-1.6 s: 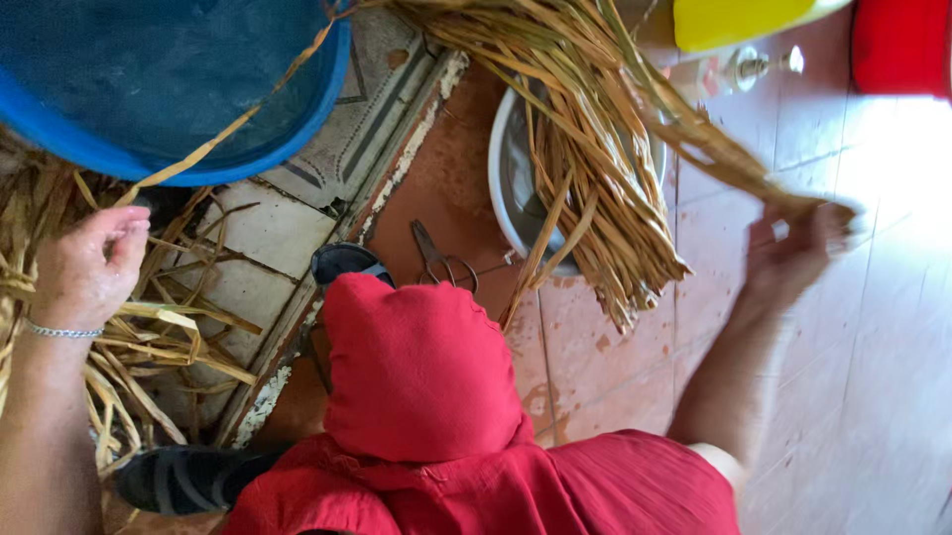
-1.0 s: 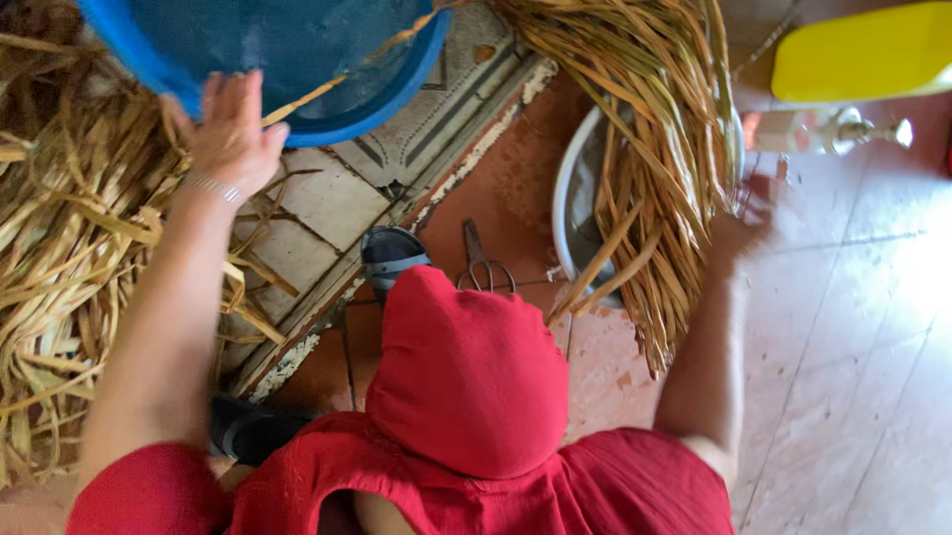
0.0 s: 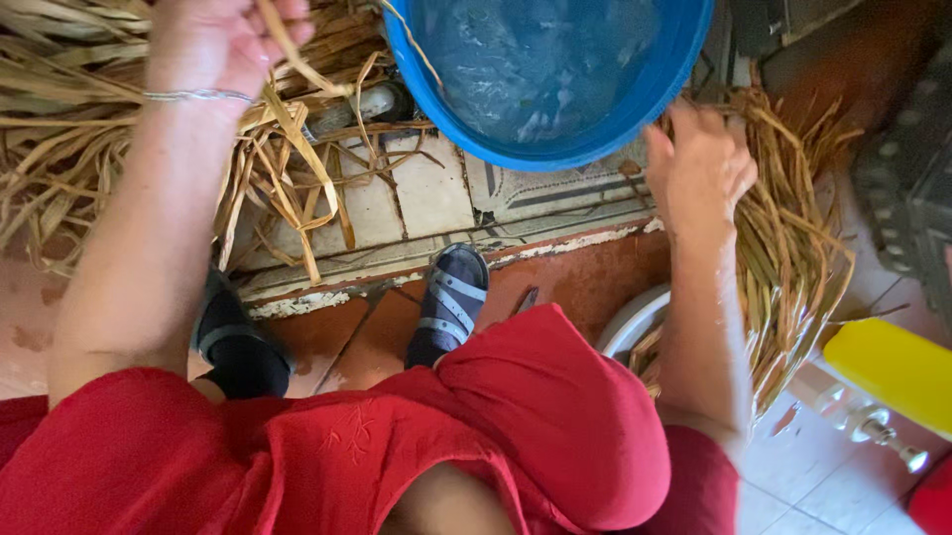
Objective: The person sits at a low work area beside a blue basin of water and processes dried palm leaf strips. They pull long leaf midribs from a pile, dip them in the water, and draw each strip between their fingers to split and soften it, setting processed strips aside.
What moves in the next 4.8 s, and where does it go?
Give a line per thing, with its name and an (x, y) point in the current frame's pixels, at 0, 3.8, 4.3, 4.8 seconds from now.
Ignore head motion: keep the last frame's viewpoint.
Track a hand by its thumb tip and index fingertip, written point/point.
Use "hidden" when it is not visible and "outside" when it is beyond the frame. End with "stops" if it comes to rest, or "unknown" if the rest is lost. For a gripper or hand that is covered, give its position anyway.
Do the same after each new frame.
small bunch of palm strips: (305, 67) (515, 109) (468, 142) (464, 114)
dried palm strip: hidden hidden (321, 25) (425, 72)
right hand: (652, 137)/(671, 114) outside/(470, 6) (451, 53)/(435, 91) outside/(403, 15)

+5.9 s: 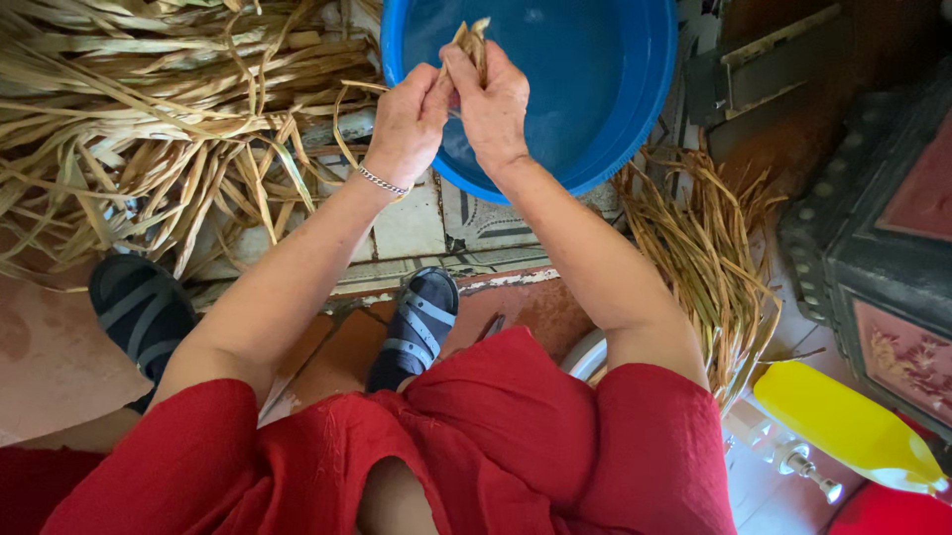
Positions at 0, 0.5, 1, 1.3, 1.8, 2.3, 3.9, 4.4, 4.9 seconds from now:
small bunch of palm strips: (470, 52) (481, 85) (548, 71) (600, 80) (672, 99) (545, 128) (611, 94) (583, 109) (559, 121)
dried palm strip: (443, 82) (437, 78) (507, 106) (532, 131) (559, 164) hidden hidden hidden hidden
left hand: (454, 80)/(454, 92) (447, 80)/(455, 96) (475, 147)/(474, 165) (456, 195)/(451, 197) (362, 252)/(358, 249) (297, 122)/(286, 114) (435, 202)/(428, 212) (354, 257)/(353, 254) (327, 153)/(341, 161)
right hand: (452, 43)/(447, 53) (470, 25)/(444, 41) outside/(567, 10) outside (849, 39)/(835, 24) (500, 101)/(488, 82) (712, 8)/(697, 11) unknown

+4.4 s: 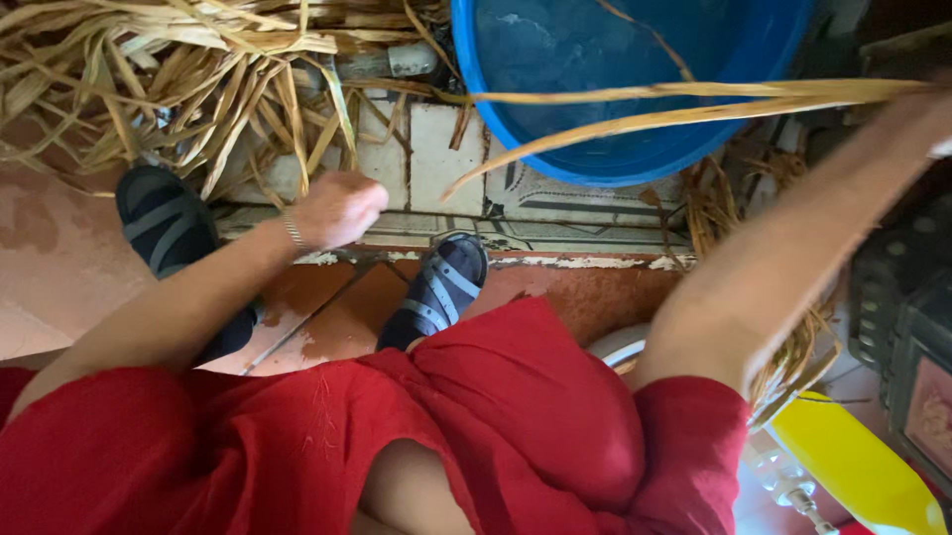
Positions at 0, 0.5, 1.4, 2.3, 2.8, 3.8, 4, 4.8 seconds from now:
small bunch of palm strips: (670, 80) (637, 90) (579, 49) (568, 49) (654, 70) (741, 86) (757, 89) (603, 48)
dried palm strip: hidden hidden (512, 91) (527, 67) (563, 120) (636, 128) (648, 130) hidden
left hand: (382, 206)/(381, 202) (369, 85)/(383, 95) (454, 167)/(476, 143) (533, 60)/(528, 78) (515, 147)/(513, 155) (338, 150)/(362, 128) (320, 184)/(335, 178) (503, 134)/(507, 127)

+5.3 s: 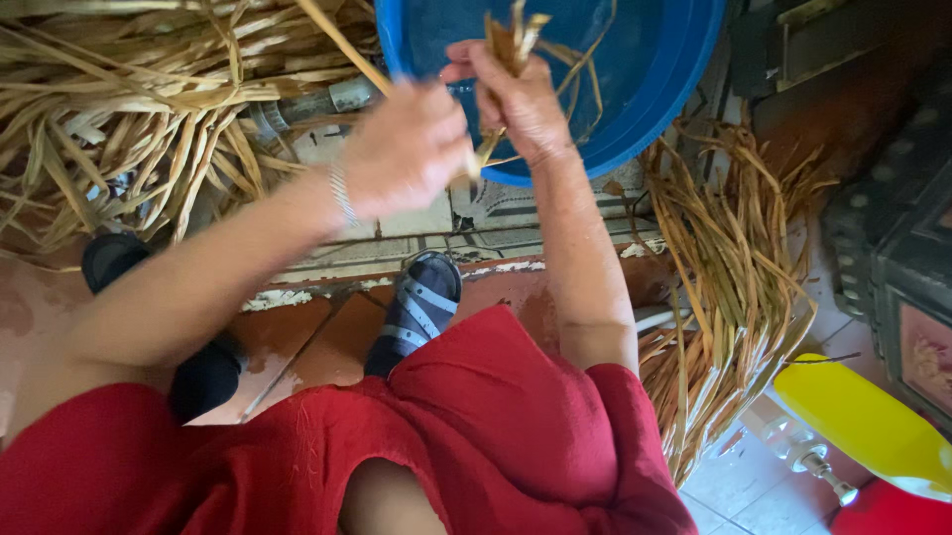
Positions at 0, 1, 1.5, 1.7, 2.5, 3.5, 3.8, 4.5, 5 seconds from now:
small bunch of palm strips: (510, 59) (517, 44) (522, 27) (536, 32) (586, 41) (708, 49) (548, 53) (546, 20) (532, 52)
dried palm strip: (357, 59) (307, 131) (410, 105) (467, 46) (511, 90) (576, 106) (456, 122) hidden hidden
dried palm strip: hidden hidden hidden hidden hidden hidden hidden (418, 23) (473, 51)
left hand: (457, 164)/(450, 156) (163, 153)/(183, 139) (375, 103)/(379, 73) (480, 54)/(479, 13) (473, 128)/(473, 145) (274, 153)/(285, 128) (270, 84)/(266, 70) (385, 71)/(377, 49) (497, 45)/(489, 65)
right hand: (473, 56)/(452, 56) (489, 5)/(483, 12) (477, 11)/(480, 14) (491, 16)/(487, 12) outside outside outside outside (512, 19)/(486, 6)

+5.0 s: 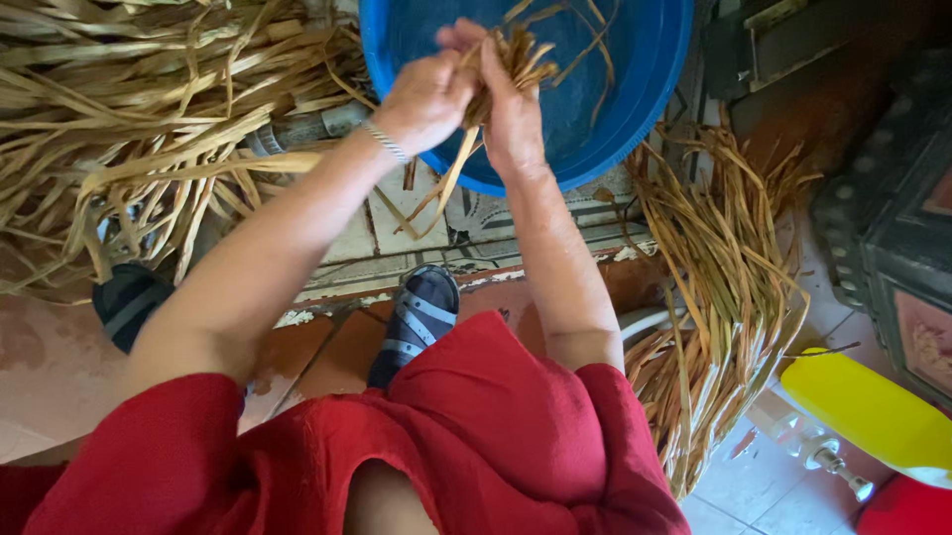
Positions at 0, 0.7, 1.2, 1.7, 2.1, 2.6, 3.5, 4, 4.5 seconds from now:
small bunch of palm strips: (509, 71) (589, 72) (679, 83) (634, 75) (501, 103) (513, 66) (510, 75) (544, 92) (649, 83)
dried palm strip: (454, 74) (524, 124) (541, 154) (530, 131) hidden hidden hidden hidden hidden
dried palm strip: hidden hidden hidden hidden hidden (416, 42) (468, 71) (499, 112) (523, 137)
left hand: (476, 67)/(471, 86) (489, 152)/(477, 155) (408, 231)/(395, 226) (254, 185)/(259, 160) (249, 114)/(228, 89) (415, 59)/(414, 62) (476, 66)/(479, 87) (475, 133)/(469, 152) (408, 206)/(403, 216)
right hand: (487, 43)/(462, 33) (630, 7)/(604, 14) (784, 19)/(753, 12) outside (456, 84)/(437, 54) (473, 17)/(480, 14) (483, 32)/(466, 35) outside/(552, 5) (721, 3)/(698, 9)

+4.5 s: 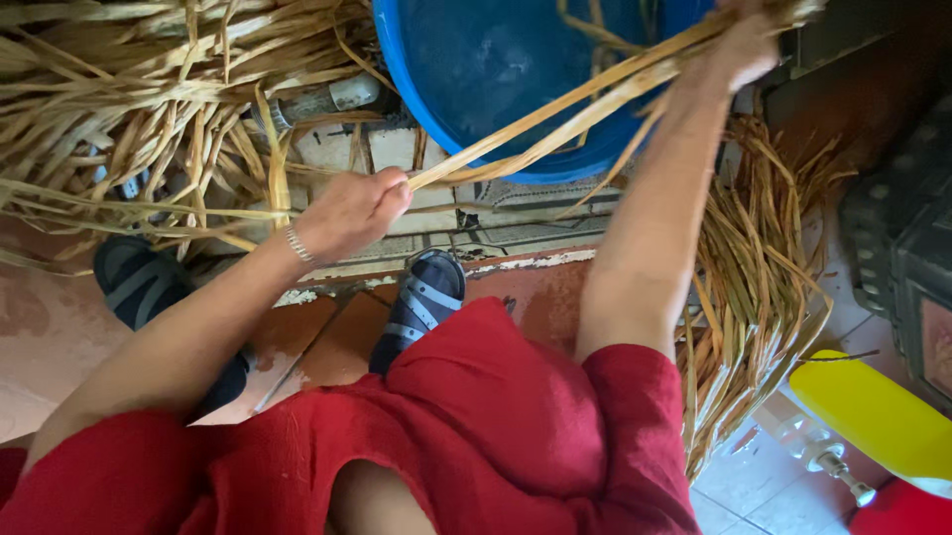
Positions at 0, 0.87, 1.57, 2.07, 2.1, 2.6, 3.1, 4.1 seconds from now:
small bunch of palm strips: (677, 62) (581, 40) (531, 27) (524, 54) (521, 56) (681, 59) (726, 61) (552, 21)
dried palm strip: hidden hidden outside (469, 78) (466, 80) (541, 103) (517, 147) hidden
left hand: (410, 189)/(405, 199) (278, 53)/(275, 37) (363, 21)/(368, 35) (483, 43)/(488, 76) (484, 46)/(488, 81) (431, 177)/(424, 180) (344, 222)/(333, 225) outside
right hand: outside outside outside (482, 2)/(477, 19) outside/(485, 10) outside outside outside

